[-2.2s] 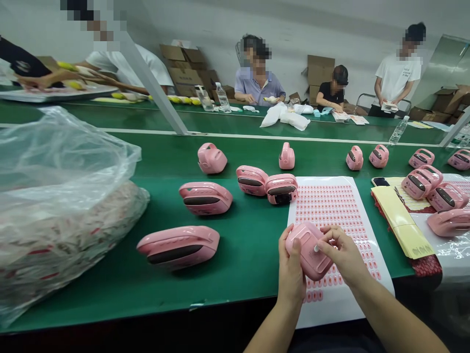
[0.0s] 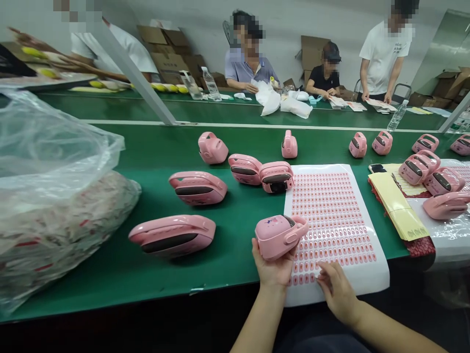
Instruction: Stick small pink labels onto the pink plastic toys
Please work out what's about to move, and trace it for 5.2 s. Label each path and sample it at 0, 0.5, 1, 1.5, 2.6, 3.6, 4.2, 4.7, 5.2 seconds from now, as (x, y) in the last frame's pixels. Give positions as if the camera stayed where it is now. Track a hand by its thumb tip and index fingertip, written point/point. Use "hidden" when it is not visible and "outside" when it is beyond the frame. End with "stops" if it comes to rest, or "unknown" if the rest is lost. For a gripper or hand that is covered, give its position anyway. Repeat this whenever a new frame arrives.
pink plastic toy with handle: (279, 237) (292, 239) (293, 241) (293, 243) (298, 262) (302, 268) (317, 227) (327, 144) (338, 147)
pink plastic toy with handle: (289, 146) (289, 146) (289, 146) (289, 146) (289, 146) (289, 146) (289, 146) (289, 146) (266, 105)
left hand: (256, 235)/(273, 224) (273, 239)/(292, 223) (274, 241)/(293, 223) (276, 245)/(289, 228) (302, 280)/(281, 240) (303, 290)/(303, 256) (303, 242)/(297, 213) (302, 207)/(304, 212) (300, 210)/(303, 215)
right hand: (322, 276)/(318, 263) (307, 235)/(321, 219) (313, 238)/(317, 221) (309, 235)/(323, 206) (320, 244)/(325, 209) (319, 260)/(316, 230) (328, 198)/(328, 189) (333, 141)/(341, 133) (302, 141)/(309, 133)

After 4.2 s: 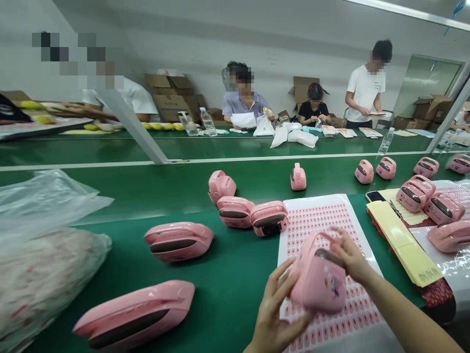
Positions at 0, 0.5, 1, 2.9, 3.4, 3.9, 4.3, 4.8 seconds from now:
pink plastic toy with handle: (320, 278) (324, 174) (334, 175) stops
pink plastic toy with handle: (298, 178) (298, 178) (298, 177) hidden (306, 286) (304, 286) (302, 286) (287, 287)
left hand: (305, 308)/(296, 270) (301, 252)/(304, 257) (299, 254)/(303, 260) unknown
right hand: (330, 242)/(328, 228) (330, 171)/(336, 162) (298, 174)/(305, 164) (444, 262)/(440, 264) (315, 284)/(320, 284) (312, 282)/(315, 283) (312, 280)/(313, 283) (342, 287)/(339, 273)

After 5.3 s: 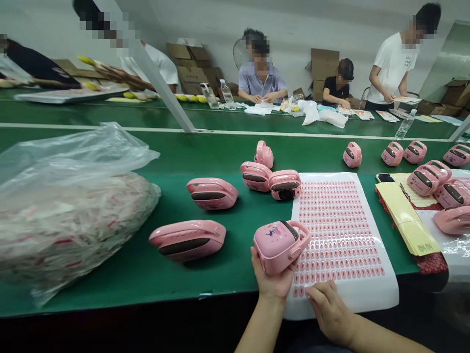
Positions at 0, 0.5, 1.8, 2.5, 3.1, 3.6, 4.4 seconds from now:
pink plastic toy with handle: (297, 245) (300, 254) (301, 254) (292, 256) (291, 257) (284, 251) (286, 255)
right hand: (316, 296)/(306, 285) (324, 243)/(336, 229) (327, 256)/(331, 250) (314, 245)/(327, 215) (310, 273)/(308, 263) (307, 261)/(316, 228) (308, 250)/(298, 236)

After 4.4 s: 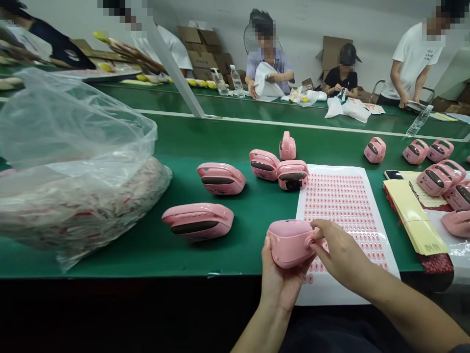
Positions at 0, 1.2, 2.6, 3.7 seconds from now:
pink plastic toy with handle: (292, 243) (321, 262) (320, 265) (336, 190)
left hand: (273, 236)/(292, 225) (315, 281)/(313, 244) (308, 294)/(309, 254) (316, 207)/(320, 194)
right hand: (315, 239)/(306, 225) (329, 255)/(327, 218) (329, 248)/(326, 224) (351, 178)/(353, 174)

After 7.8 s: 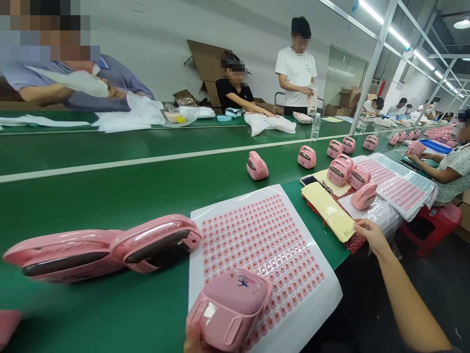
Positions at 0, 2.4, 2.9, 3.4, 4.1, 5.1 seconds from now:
pink plastic toy with handle: (229, 309) outside outside outside outside outside
left hand: (198, 310)/(217, 288) outside/(184, 312) unknown
right hand: (354, 225)/(356, 228) (202, 342)/(229, 289) (194, 340)/(226, 284) outside (231, 333)/(212, 319) outside/(212, 297)

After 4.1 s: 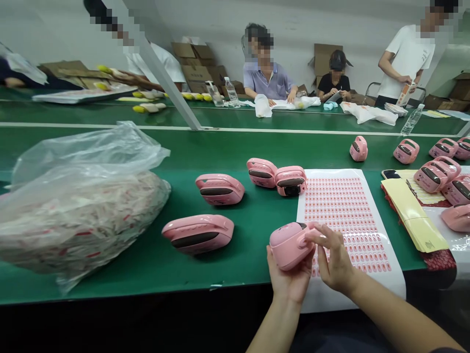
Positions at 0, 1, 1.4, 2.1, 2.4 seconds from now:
pink plastic toy with handle: (292, 245) (298, 266) (308, 270) (310, 270) (315, 277)
left hand: (277, 243)/(293, 228) (303, 292)/(283, 242) (308, 297)/(303, 248) (313, 300)/(311, 256) (312, 322)/(306, 249)
right hand: (324, 248)/(325, 229) (319, 252)/(324, 217) (315, 261)/(308, 223) (328, 259)/(320, 234) (319, 240)/(310, 223)

